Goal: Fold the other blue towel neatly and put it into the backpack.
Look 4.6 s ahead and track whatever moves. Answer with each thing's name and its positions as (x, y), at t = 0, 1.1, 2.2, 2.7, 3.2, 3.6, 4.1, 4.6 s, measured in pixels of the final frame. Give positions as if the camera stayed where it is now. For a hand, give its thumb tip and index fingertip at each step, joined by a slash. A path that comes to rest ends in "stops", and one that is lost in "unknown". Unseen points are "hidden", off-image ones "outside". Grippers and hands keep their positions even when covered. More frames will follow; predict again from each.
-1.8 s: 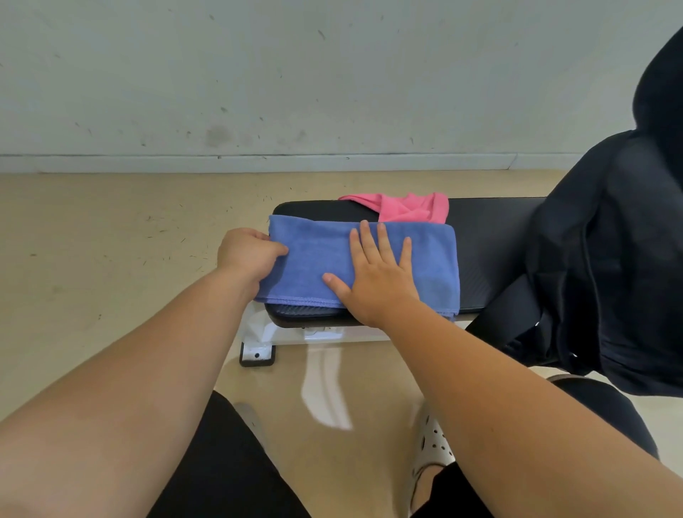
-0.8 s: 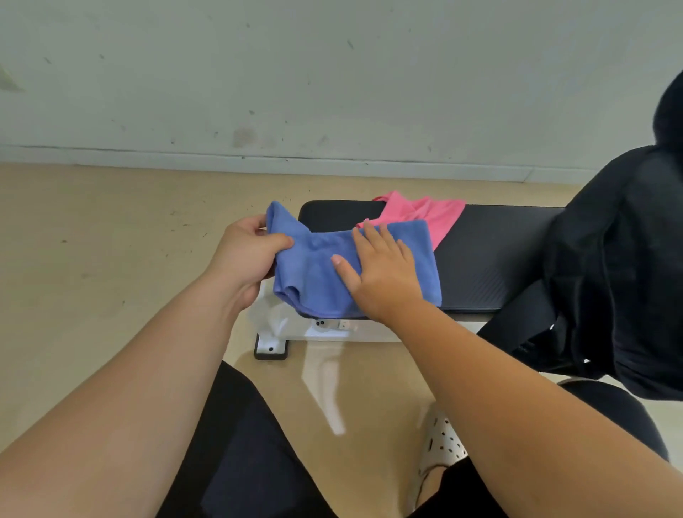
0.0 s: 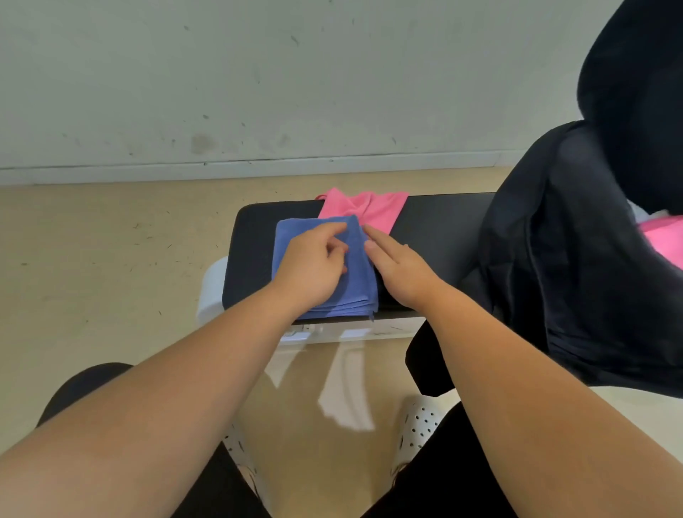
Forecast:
blue towel: (326, 267) (325, 270) (288, 282) (276, 270) (279, 290) (283, 293) (281, 266) (280, 277)
pink towel: (365, 208) (365, 208) (355, 222) (369, 236) (390, 242) stops
left hand: (338, 245)/(343, 223) (335, 285)/(310, 238) (262, 260)/(254, 229) (315, 308)/(308, 253) (279, 340)/(311, 308) (274, 298)/(262, 231) (261, 241)/(252, 235) (270, 297)/(267, 249)
right hand: (369, 246)/(363, 225) (336, 261)/(331, 225) (358, 258)/(352, 244) (410, 286)/(410, 291) (310, 268)/(307, 235) (294, 300)/(304, 251) (302, 250)/(305, 229) (302, 296)/(303, 272)

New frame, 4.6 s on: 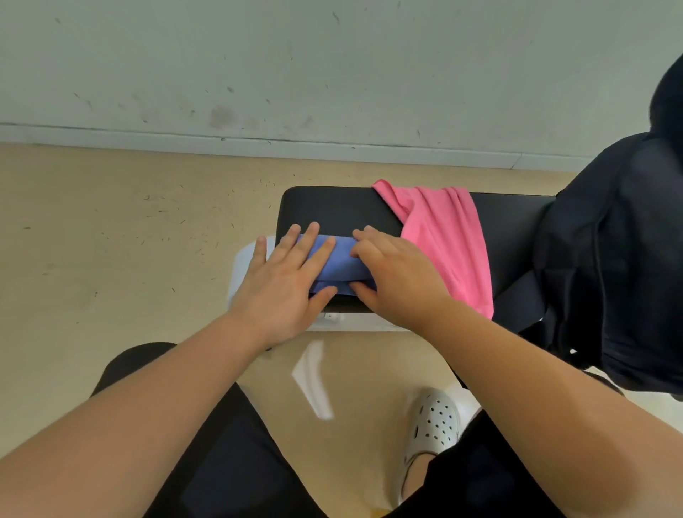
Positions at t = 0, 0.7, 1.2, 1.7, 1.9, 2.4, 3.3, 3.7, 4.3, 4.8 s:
blue towel: (337, 265) (326, 272) (330, 273) (333, 281) (372, 250) outside outside (665, 248) (642, 252) (681, 208)
left hand: (330, 284)/(326, 235) (315, 259)/(305, 220) (320, 250)/(311, 215) (333, 284)/(328, 264) (378, 261)/(376, 231) outside (633, 334)/outside (623, 342)/outside (609, 335)/outside (628, 321)/outside
right hand: (357, 285)/(359, 261) (335, 258)/(343, 224) (334, 252)/(344, 217) (347, 285)/(349, 257) (390, 262)/(393, 236) outside outside outside (675, 287)/(654, 242) outside

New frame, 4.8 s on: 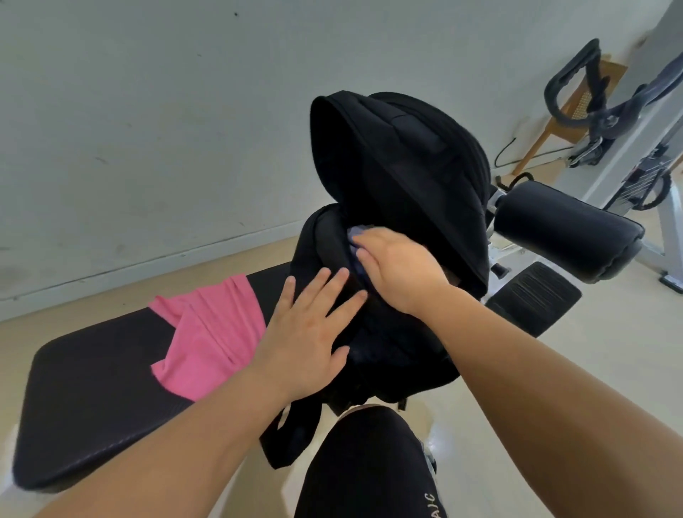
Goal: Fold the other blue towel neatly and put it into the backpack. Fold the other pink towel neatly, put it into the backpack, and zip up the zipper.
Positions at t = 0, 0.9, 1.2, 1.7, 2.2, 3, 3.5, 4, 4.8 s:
blue towel: (357, 244) (390, 262) stops
pink towel: (209, 334) (188, 346) (162, 365) (74, 460) outside (66, 511) (133, 422) (141, 397) (148, 391)
left hand: (345, 346)/(358, 291) (148, 429)/(143, 436) (104, 439)/(101, 451) (45, 502)/(48, 487) outside outside (20, 393)/(22, 400) (37, 336)/(43, 331) (142, 366)/(122, 332)
right hand: (359, 249)/(353, 235) (228, 406)/(205, 358) (217, 403)/(207, 407) outside/(62, 451) (74, 515)/outside (197, 419)/(196, 438) (161, 319)/(174, 330) (166, 300)/(180, 308) (216, 349)/(230, 351)

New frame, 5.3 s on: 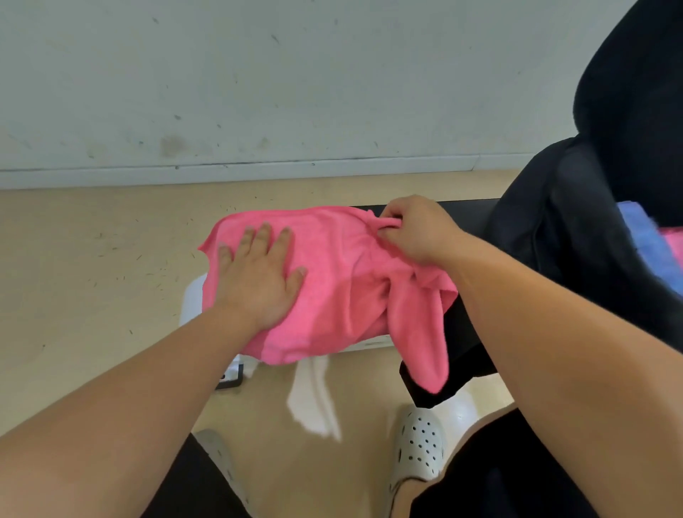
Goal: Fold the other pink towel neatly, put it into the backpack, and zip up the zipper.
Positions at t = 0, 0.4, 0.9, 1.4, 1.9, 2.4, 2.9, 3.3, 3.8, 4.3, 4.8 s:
pink towel: (329, 283) (343, 280) (335, 287) (317, 288) (320, 271) (323, 257) (317, 264) (329, 272) (324, 290) (316, 286) (324, 279)
left hand: (303, 263)/(285, 224) (361, 268)/(332, 224) (332, 234)/(325, 207) (274, 218)/(275, 215) (286, 213)/(273, 195) (361, 299)/(334, 270) (322, 307)/(316, 310) (334, 334)/(324, 332) (272, 300)/(263, 300) (225, 290)/(209, 302) (188, 295)/(193, 312)
right hand: (382, 228)/(384, 235) (411, 192)/(413, 201) (386, 208)/(386, 208) (338, 212)/(340, 214) (367, 206)/(374, 203) (354, 250)/(362, 219) (370, 314)/(373, 268) (417, 318)/(413, 318) (345, 273)/(365, 245) (324, 232)/(344, 203) (236, 268)/(264, 221)

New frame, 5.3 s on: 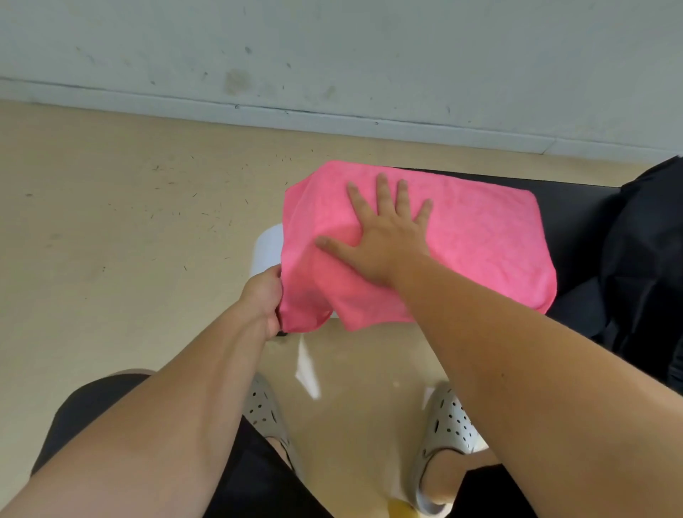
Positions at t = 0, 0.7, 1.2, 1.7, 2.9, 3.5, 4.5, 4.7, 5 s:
pink towel: (414, 248) (403, 246) (406, 247) (411, 243) (436, 243) (430, 251) (432, 256) (437, 257) (430, 252)
left hand: (296, 271)/(309, 277) (238, 245)/(244, 253) (316, 267)/(323, 268) (304, 280)/(304, 280) (431, 288)/(440, 280) (448, 301)/(448, 295) (376, 228)/(359, 220) (359, 257)/(329, 256) (351, 280)/(318, 291)
right hand: (322, 235)/(354, 179) (325, 237)/(354, 183) (287, 174)/(286, 189) (303, 198)/(306, 208) (462, 151)/(458, 148) (460, 227)/(462, 184) (423, 233)/(429, 198) (411, 201)/(419, 182) (339, 189)/(338, 173)

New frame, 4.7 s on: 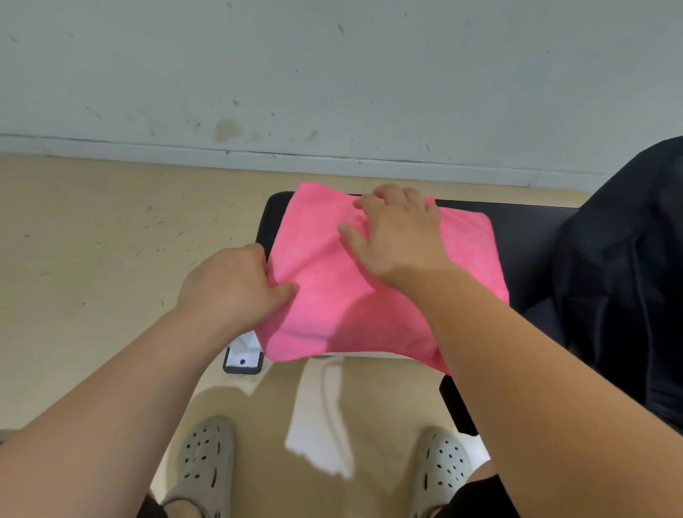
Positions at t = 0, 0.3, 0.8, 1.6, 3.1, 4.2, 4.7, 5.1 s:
pink towel: (376, 278) (371, 273) (333, 265) (334, 261) (341, 270) (363, 273) (370, 265) (367, 272)
left hand: (293, 279)/(259, 278) (283, 303)/(245, 314) (247, 280)/(232, 287) (353, 340)/(338, 306) (353, 338)/(353, 334) (440, 354)/(433, 358) (423, 291)/(401, 288) (331, 236)/(305, 192)
right hand: (343, 221)/(359, 204) (278, 213)/(284, 199) (271, 176)/(282, 157) (410, 249)/(423, 233) (377, 217)/(363, 197) (457, 246)/(436, 230) (434, 234)/(445, 218) (428, 214)/(419, 215)

